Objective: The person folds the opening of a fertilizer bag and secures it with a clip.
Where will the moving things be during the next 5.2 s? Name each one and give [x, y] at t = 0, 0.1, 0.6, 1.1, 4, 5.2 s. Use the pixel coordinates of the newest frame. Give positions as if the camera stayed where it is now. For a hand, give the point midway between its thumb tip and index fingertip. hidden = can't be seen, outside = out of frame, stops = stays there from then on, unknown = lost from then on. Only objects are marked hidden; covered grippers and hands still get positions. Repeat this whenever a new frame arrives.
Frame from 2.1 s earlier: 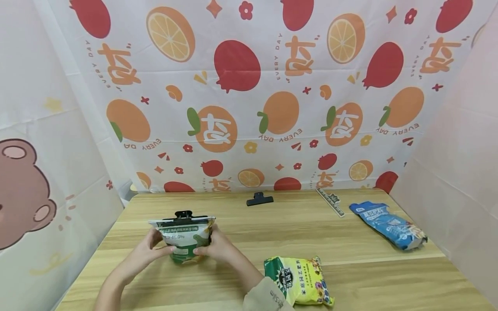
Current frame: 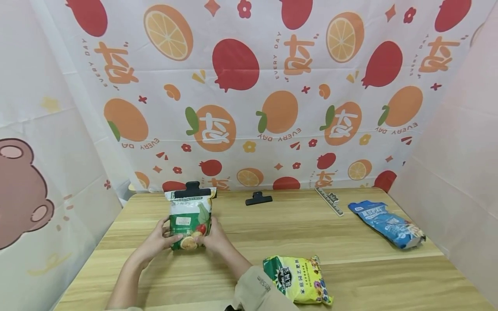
left hand: [161, 227] [161, 226] [161, 225] [160, 224] [153, 220] [259, 298]
right hand: [186, 228] [187, 227] [184, 228] [182, 227] [186, 224] [272, 251]

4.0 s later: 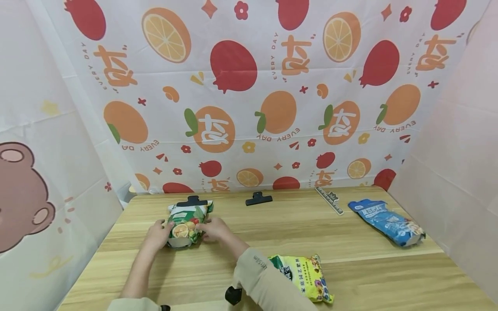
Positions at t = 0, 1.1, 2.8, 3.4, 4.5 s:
yellow and green fertilizer bag: [300, 277] [297, 280] [296, 273] [295, 271] [293, 265]
left hand: [154, 221] [260, 297] unknown
right hand: [186, 224] [272, 250] [281, 256] [281, 253] [284, 248]

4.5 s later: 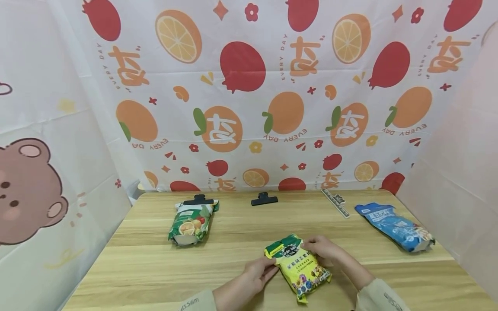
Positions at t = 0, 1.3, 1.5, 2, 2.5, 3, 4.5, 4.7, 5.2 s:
yellow and green fertilizer bag: [297, 266] [287, 261] [285, 260] [281, 256] [278, 252] [277, 247] [272, 229] [272, 228] [271, 223]
left hand: [261, 261] [251, 249] [250, 246] [246, 241] [244, 236] [243, 232] [241, 216] [240, 216] [239, 212]
right hand: [289, 249] [284, 243] [283, 242] [279, 239] [277, 236] [275, 231] [276, 220] [276, 219] [276, 216]

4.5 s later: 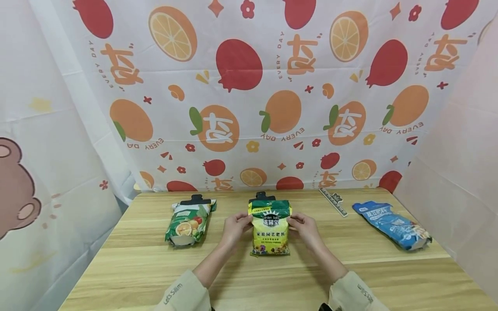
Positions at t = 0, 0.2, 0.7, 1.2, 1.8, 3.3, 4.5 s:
right hand: [274, 220] [274, 219] [274, 216] [273, 213] [273, 213] [264, 213] [266, 211]

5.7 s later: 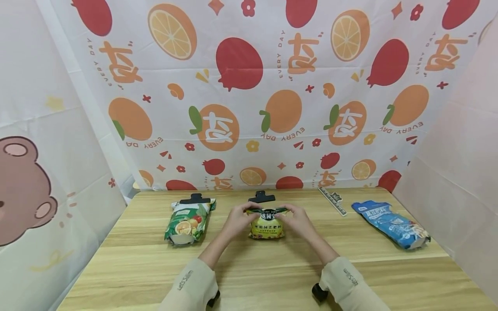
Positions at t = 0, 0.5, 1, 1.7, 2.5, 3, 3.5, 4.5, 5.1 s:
black bag clip: [261, 198] [261, 198] [261, 198] [261, 198] [261, 198] [261, 198] [266, 200] [275, 203] [280, 205]
right hand: [262, 213] [257, 214] [257, 214] [266, 214] [267, 193] [260, 199] unknown

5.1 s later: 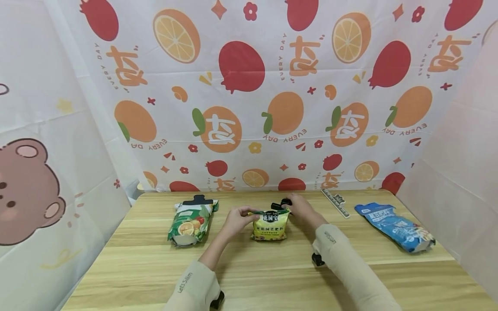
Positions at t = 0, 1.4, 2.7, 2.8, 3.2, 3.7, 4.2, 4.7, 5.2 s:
black bag clip: [282, 206] [278, 196] [268, 207] [268, 203] [270, 200] [271, 204] [270, 209] [268, 211] [266, 211]
right hand: [270, 204] [265, 195] [257, 205] [258, 202] [262, 197] [261, 202] [260, 207] [258, 209] [256, 211]

